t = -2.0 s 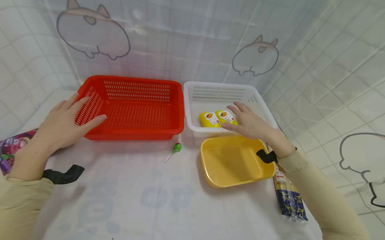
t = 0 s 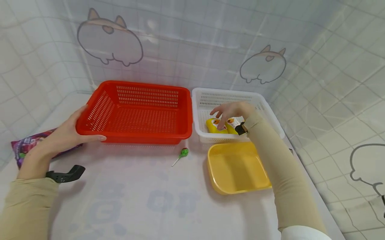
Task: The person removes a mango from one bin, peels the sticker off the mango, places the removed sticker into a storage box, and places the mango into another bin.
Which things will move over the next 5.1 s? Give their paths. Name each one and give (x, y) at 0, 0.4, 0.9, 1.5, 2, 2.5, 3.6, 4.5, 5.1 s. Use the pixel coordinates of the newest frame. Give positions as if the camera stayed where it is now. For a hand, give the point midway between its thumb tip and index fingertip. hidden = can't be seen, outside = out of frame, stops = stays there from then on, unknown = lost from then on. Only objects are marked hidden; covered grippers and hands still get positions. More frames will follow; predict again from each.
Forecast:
yellow mango: (216, 126) (216, 126) (215, 126) (214, 124) (215, 123) (215, 119) (216, 113) (215, 113) (214, 119)
white fruit sticker: (218, 123) (218, 123) (215, 123) (214, 119) (214, 117) (216, 114) (218, 108) (218, 108) (219, 115)
right hand: (208, 122) (207, 125) (207, 126) (205, 122) (204, 122) (204, 116) (207, 109) (207, 107) (206, 113)

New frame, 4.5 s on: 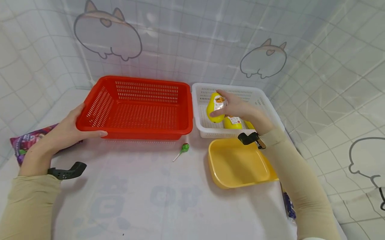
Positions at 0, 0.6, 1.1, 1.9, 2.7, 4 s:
yellow mango: (216, 108) (215, 115) (209, 124) (199, 140) (184, 168) (182, 178)
white fruit sticker: (219, 103) (220, 111) (213, 121) (203, 137) (188, 166) (185, 175)
left hand: (93, 115) (92, 114) (93, 115) (92, 115) (92, 115) (168, 174)
right hand: (207, 102) (207, 109) (200, 118) (188, 135) (173, 163) (173, 173)

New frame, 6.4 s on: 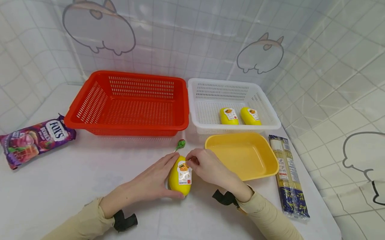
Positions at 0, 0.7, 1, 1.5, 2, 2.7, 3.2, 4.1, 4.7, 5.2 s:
white fruit sticker: (185, 173) (185, 173) (185, 173) (185, 173) (184, 173) (184, 172) (185, 174) (184, 175) (202, 165) (212, 155)
right hand: (180, 165) (180, 164) (180, 165) (179, 166) (180, 166) (181, 166) (181, 168) (183, 173) (199, 157) (210, 149)

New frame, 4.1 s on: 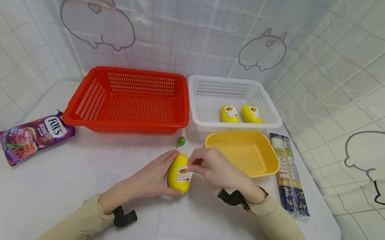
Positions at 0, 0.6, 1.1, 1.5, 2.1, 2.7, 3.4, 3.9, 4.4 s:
white fruit sticker: (184, 173) (202, 163) (212, 153) (218, 152) (218, 153) (219, 158) stops
right hand: (183, 171) (199, 155) (210, 147) (215, 145) (215, 146) (215, 152) (213, 153) stops

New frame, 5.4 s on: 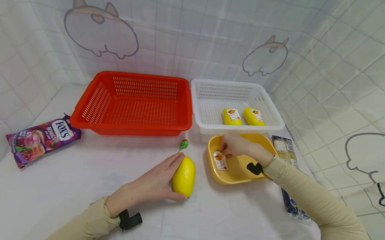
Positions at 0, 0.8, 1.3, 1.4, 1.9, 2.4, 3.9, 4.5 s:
right hand: (217, 156) (221, 153) (218, 154) (217, 155) (208, 151) (187, 159) (175, 170) (174, 170)

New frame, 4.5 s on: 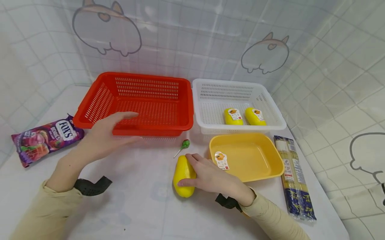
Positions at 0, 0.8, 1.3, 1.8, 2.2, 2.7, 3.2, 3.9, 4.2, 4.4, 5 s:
yellow mango: (184, 177) (184, 177) (183, 178) (183, 178) (183, 178) (184, 168) (177, 156) (168, 139) (159, 129) (155, 125) (148, 110)
left hand: (133, 127) (87, 111) (85, 111) (82, 112) (84, 113) stops
right hand: (175, 170) (173, 171) (171, 172) (171, 174) (171, 172) (171, 161) (165, 150) (155, 131) (147, 121) (143, 117) (134, 101)

